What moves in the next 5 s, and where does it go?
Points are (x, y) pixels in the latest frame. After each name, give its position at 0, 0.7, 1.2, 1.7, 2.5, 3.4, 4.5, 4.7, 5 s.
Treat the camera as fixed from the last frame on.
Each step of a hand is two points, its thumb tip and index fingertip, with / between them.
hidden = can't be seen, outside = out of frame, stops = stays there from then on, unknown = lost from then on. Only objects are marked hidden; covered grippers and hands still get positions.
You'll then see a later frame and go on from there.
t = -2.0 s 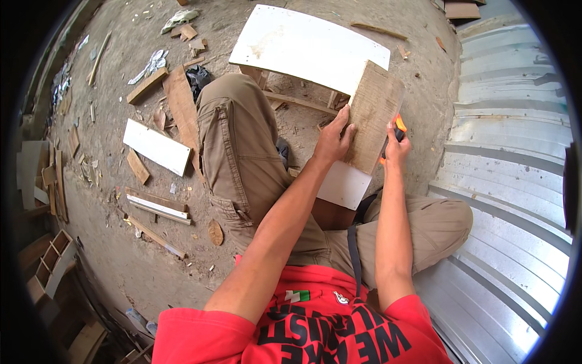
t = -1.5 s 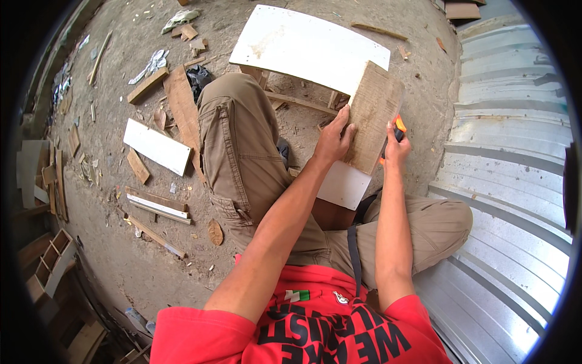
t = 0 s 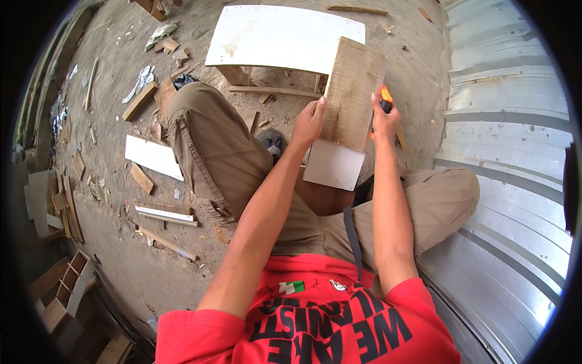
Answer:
hand saw with orange handle: (386, 93) (374, 88) (373, 87) (386, 93) (386, 66) (375, 61) (384, 63) (385, 62) (388, 64)
brown wooden board with white panel backing: (351, 96) (340, 92) (341, 92) (342, 94) (341, 99) (341, 94) (359, 96) (362, 93) (366, 92)
left hand: (324, 101)/(321, 101) (328, 113)/(317, 111) (323, 113)/(314, 111) (317, 98)/(302, 90) (329, 63)/(313, 54) (322, 65)/(309, 59) (343, 70)/(331, 61) (345, 70)/(333, 59) (354, 74)/(334, 58)
right hand: (373, 95)/(377, 102) (362, 93)/(366, 100) (361, 92)/(364, 99) (375, 91)/(374, 103) (368, 78)/(376, 81) (365, 78)/(369, 79) (379, 83)/(385, 80) (382, 83)/(388, 80) (386, 85)/(390, 82)

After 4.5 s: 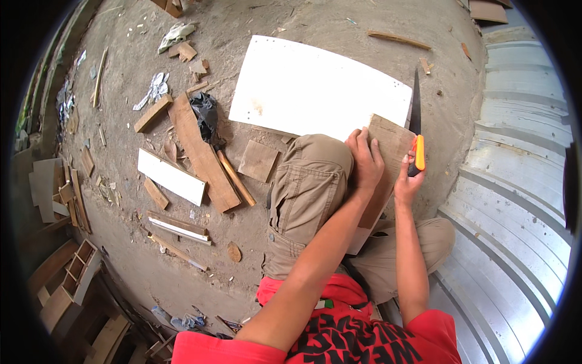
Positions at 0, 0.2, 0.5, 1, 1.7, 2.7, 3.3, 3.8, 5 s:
hand saw with orange handle: (417, 135) (419, 134) (422, 137) (421, 138) (422, 156) (446, 228) (443, 192) (447, 242) (433, 189)
brown wooden board with white panel backing: (384, 171) (388, 169) (391, 169) (378, 171) (367, 167) stops
left hand: (375, 142)/(365, 129) (378, 143)/(368, 129) (385, 148)/(370, 128) (396, 163)/(398, 138) (377, 162)/(381, 136) (374, 168)/(380, 142) (375, 169)/(380, 143) (375, 167)/(380, 141) (380, 160)/(386, 134)
right hand: (407, 158)/(413, 152) (409, 158)/(416, 153) (412, 161)/(418, 156) (405, 158)/(411, 156) (409, 181)/(410, 182) (448, 275)/(447, 276) (443, 238)/(441, 242) (446, 269)/(444, 266) (423, 224)/(417, 229)

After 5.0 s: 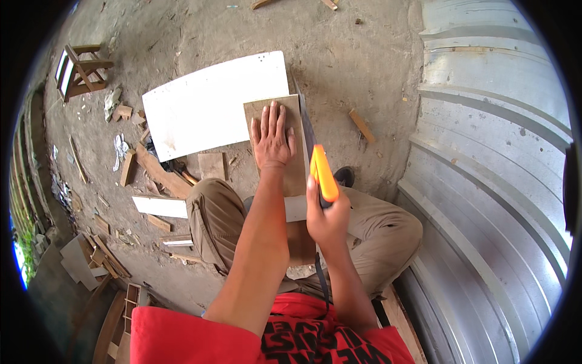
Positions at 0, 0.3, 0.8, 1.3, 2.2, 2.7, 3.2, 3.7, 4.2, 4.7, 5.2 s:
hand saw with orange handle: (316, 150) (317, 170) (310, 135) (308, 119) (328, 205) (321, 218) (318, 168) (309, 113) (308, 95) (317, 160) (328, 226)
right hand: (309, 192)/(310, 197) (307, 199)/(310, 195) (303, 173)/(307, 180) (303, 152)/(305, 158) (323, 235)/(322, 244) (317, 249)/(318, 260) (312, 202)/(313, 213) (308, 152)/(311, 166) (307, 127)/(309, 141) (314, 189)/(315, 203) (323, 255)/(320, 257)

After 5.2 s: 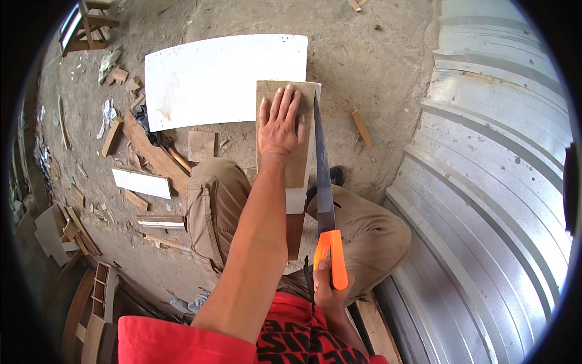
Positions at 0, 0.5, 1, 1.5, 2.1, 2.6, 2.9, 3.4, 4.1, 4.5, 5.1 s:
hand saw with orange handle: (327, 223) (324, 194) (326, 118) (328, 78) (329, 85) (329, 155) (322, 125) (328, 79) (326, 122) (326, 134) (327, 158)
right hand: (319, 254)/(315, 255) (314, 230)/(312, 237) (318, 152)/(316, 168) (322, 98)/(319, 114) (322, 109)/(319, 125) (321, 185)/(318, 193) (315, 156)/(313, 169) (321, 99)/(318, 116) (318, 155)/(316, 170) (320, 163)/(316, 175) (316, 190)/(313, 200)

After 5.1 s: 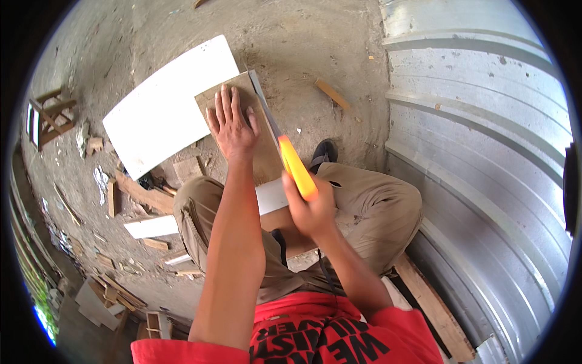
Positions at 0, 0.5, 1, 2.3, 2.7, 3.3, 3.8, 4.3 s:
hand saw with orange handle: (283, 138) (298, 196) (273, 165) (293, 193) (257, 81) (257, 73) (251, 74) (251, 71)
left hand: (249, 110)/(234, 87) (249, 112)/(233, 90) (245, 111)/(228, 90) (248, 114)/(233, 91) (249, 112)/(235, 88) (251, 109)/(236, 87) (252, 105)/(235, 85) (230, 64)/(223, 52)
right hand: (284, 175)/(287, 186) (301, 235)/(300, 236) (272, 219)/(277, 213) (294, 231)/(296, 235) (258, 123)/(263, 129) (255, 98)/(261, 109) (248, 98)/(255, 107) (247, 100)/(254, 108)

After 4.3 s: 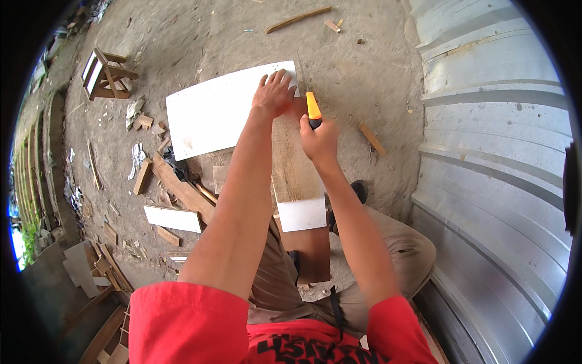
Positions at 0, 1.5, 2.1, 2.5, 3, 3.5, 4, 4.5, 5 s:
hand saw with orange handle: (310, 96) (317, 103) (315, 102) (319, 118) (315, 100) (317, 112) (319, 126) (326, 164) (328, 185)
brown wooden board with white panel backing: (296, 150) (299, 134) (300, 134) (301, 145) (286, 149) (293, 149) (294, 152) stops
left hand: (291, 89)/(286, 77) (280, 127)/(271, 117) (281, 127)/(271, 116) (299, 95)/(294, 91) (297, 94)/(291, 101) (295, 99)/(290, 103) stops
right hand: (302, 118)/(306, 128) (326, 125)/(331, 138) (324, 122)/(331, 135) (320, 146)/(323, 161) (308, 133)/(312, 144) (313, 143)/(316, 157) (315, 154)/(319, 166) (319, 190)/(320, 200) (323, 215)/(322, 223)

